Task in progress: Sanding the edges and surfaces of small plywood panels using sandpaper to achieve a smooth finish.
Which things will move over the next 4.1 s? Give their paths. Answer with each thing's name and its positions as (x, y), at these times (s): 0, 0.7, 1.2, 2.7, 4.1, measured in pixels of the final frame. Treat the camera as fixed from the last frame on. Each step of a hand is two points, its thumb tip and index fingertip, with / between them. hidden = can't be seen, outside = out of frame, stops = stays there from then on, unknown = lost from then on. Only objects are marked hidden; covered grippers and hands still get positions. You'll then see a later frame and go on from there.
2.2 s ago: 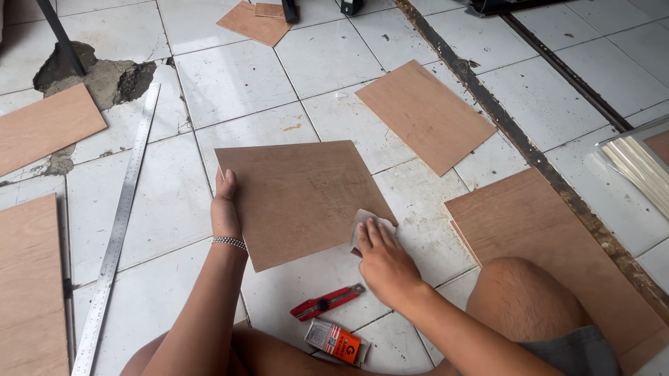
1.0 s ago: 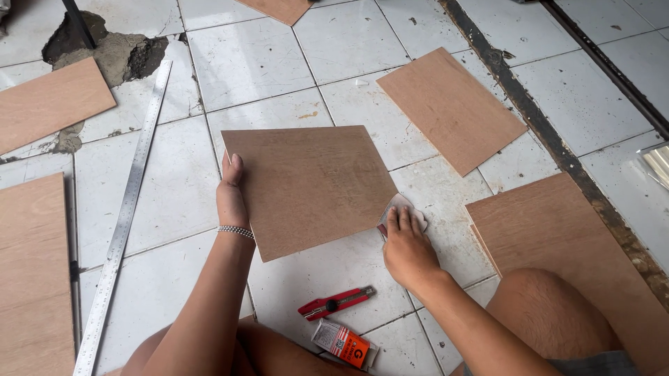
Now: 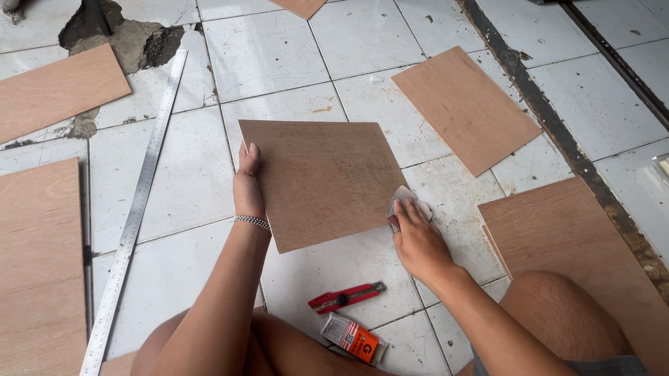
piece of sandpaper: (408, 206) (410, 202) (395, 206) (381, 204) (387, 181)
left hand: (251, 152)/(244, 142) (251, 153)/(245, 142) (255, 153)/(247, 141) (258, 155)/(248, 146) (255, 149)/(235, 131)
right hand: (403, 233)/(398, 204) (402, 225)/(400, 199) (390, 234)/(381, 207) (381, 230)/(372, 201) (376, 200)/(376, 179)

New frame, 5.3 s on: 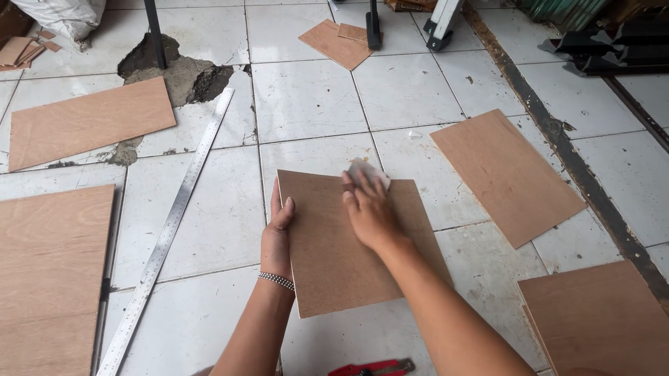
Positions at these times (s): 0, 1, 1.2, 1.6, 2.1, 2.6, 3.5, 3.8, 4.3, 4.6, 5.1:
small brown plywood panel: (358, 238) (352, 237) (353, 243) (354, 251) (355, 249) (353, 248) (350, 242) (354, 245) (355, 240) stops
piece of sandpaper: (366, 176) (409, 213) (347, 250) (343, 290) (334, 289) (340, 293) (428, 265) (336, 278) (353, 283) (424, 266) (404, 267)
left hand: (286, 204)/(275, 185) (285, 196)/(273, 174) (283, 207)/(273, 182) (284, 211)/(271, 189) (280, 209)/(268, 188) (279, 213)/(270, 191) (280, 209)/(273, 192) (278, 211)/(273, 193) (286, 211)/(282, 196) stops
right hand: (346, 194)/(345, 174) (386, 223)/(392, 205) (332, 288)/(330, 260) (322, 334)/(318, 299) (314, 333)/(314, 297) (322, 341)/(318, 302) (411, 279)/(420, 274) (321, 316)/(315, 283) (330, 319)/(322, 289) (386, 280)/(401, 250) (371, 291)/(378, 255)

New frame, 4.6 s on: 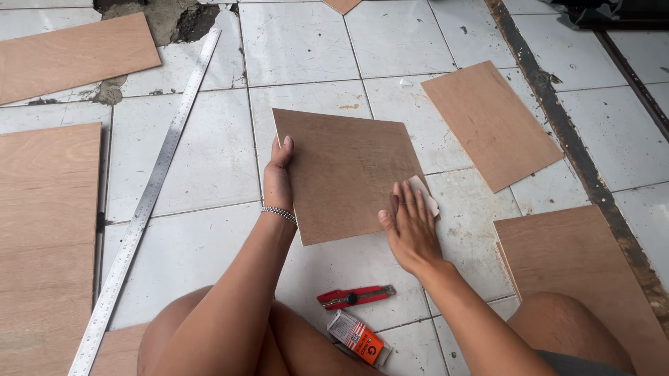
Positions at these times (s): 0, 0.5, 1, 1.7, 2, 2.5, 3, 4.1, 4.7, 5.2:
piece of sandpaper: (419, 197) (400, 197) (381, 205) (438, 212) (400, 209) (424, 219) (416, 212) (424, 211) (430, 218) (414, 194)
left hand: (287, 147)/(282, 135) (290, 146)/(285, 134) (291, 142)/(286, 131) (286, 140)/(276, 127) stops
right hand: (384, 210)/(398, 185) (370, 217)/(376, 188) (363, 249)/(369, 202) (416, 237)/(424, 201) (392, 246)/(382, 203) (416, 253)/(414, 214) (410, 246)/(408, 209) (410, 244)/(414, 209) (409, 234)/(416, 213) (389, 199)/(404, 186)

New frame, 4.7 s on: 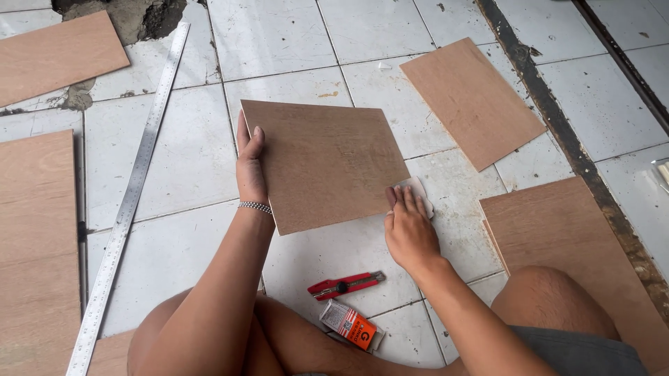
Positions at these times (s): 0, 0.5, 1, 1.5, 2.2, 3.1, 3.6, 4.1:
piece of sandpaper: (411, 196) (394, 175) (353, 155) (344, 115) (379, 105) (333, 95) (378, 103) (394, 137)
left hand: (259, 131)/(241, 114) (263, 136)/(244, 119) (265, 137)/(250, 119) (241, 140)/(253, 135) (247, 132)/(256, 131) (258, 135)/(251, 120) (260, 128)/(253, 113) (255, 123)/(249, 105)
right hand: (391, 214)/(397, 193) (369, 181)/(383, 168) (313, 178)/(317, 147) (303, 120)/(310, 101) (348, 94)/(356, 91) (314, 88)/(315, 99) (352, 95)/(364, 92) (365, 128)/(375, 124)

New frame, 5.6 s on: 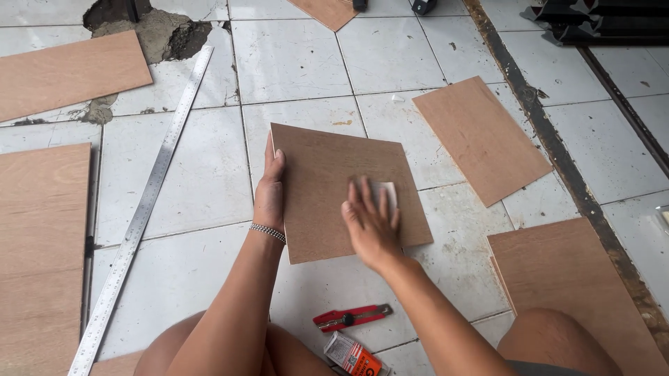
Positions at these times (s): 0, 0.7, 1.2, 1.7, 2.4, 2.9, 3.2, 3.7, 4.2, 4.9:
small brown plywood panel: (348, 192) (348, 191) (346, 190) (350, 185) (347, 193) (341, 186) (337, 185) (342, 186) (334, 182) (345, 193)
piece of sandpaper: (378, 196) (397, 176) (389, 161) (382, 148) (303, 173) (294, 124) (385, 161) (395, 173) (389, 141) (319, 221)
left hand: (278, 154)/(270, 135) (273, 152)/(270, 134) (256, 151)/(270, 139) (271, 147)/(278, 140) (231, 159)/(277, 140) (231, 153)/(272, 132) (244, 146)/(264, 137) (256, 144)/(273, 135) (280, 143)/(265, 124) (280, 163)/(271, 143)
right hand: (345, 199)/(350, 182) (368, 169)/(375, 160) (360, 152)/(368, 146) (355, 142)/(360, 134) (273, 207)/(272, 173) (252, 157)/(258, 137) (355, 155)/(362, 147) (368, 165)/(376, 156) (367, 131)/(375, 127) (291, 270)/(290, 227)

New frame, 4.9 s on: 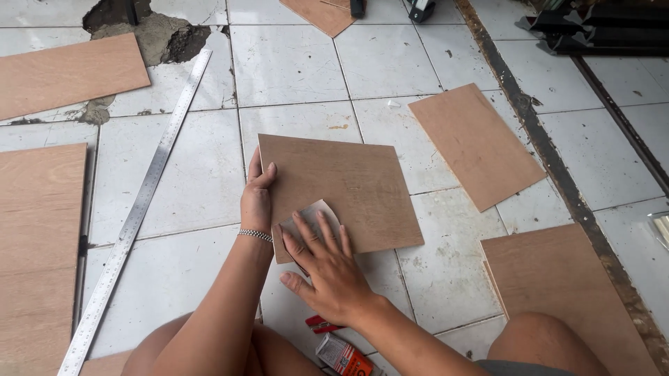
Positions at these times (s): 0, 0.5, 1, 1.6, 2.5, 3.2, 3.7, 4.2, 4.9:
small brown plywood panel: (338, 196) (331, 221) (434, 244) (352, 242) (328, 231) (337, 230) (357, 242) (366, 247) (370, 253)
piece of sandpaper: (311, 225) (368, 253) (500, 255) (422, 268) (413, 264) (398, 275) (416, 266) (437, 247) (424, 236)
left hand: (273, 167)/(265, 147) (282, 214)/(270, 202) (369, 263)/(400, 251) (297, 276)/(290, 243) (265, 239)/(272, 229) (271, 239)/(280, 233) (302, 241)/(288, 232) (336, 259)/(321, 246) (337, 266)/(324, 255)
right hand: (283, 273)/(283, 231) (363, 291)/(343, 257) (519, 255)/(513, 251) (428, 284)/(419, 263) (362, 276)/(381, 236) (349, 286)/(365, 249) (368, 264)/(382, 239) (400, 245)/(411, 223) (408, 242)/(418, 231)

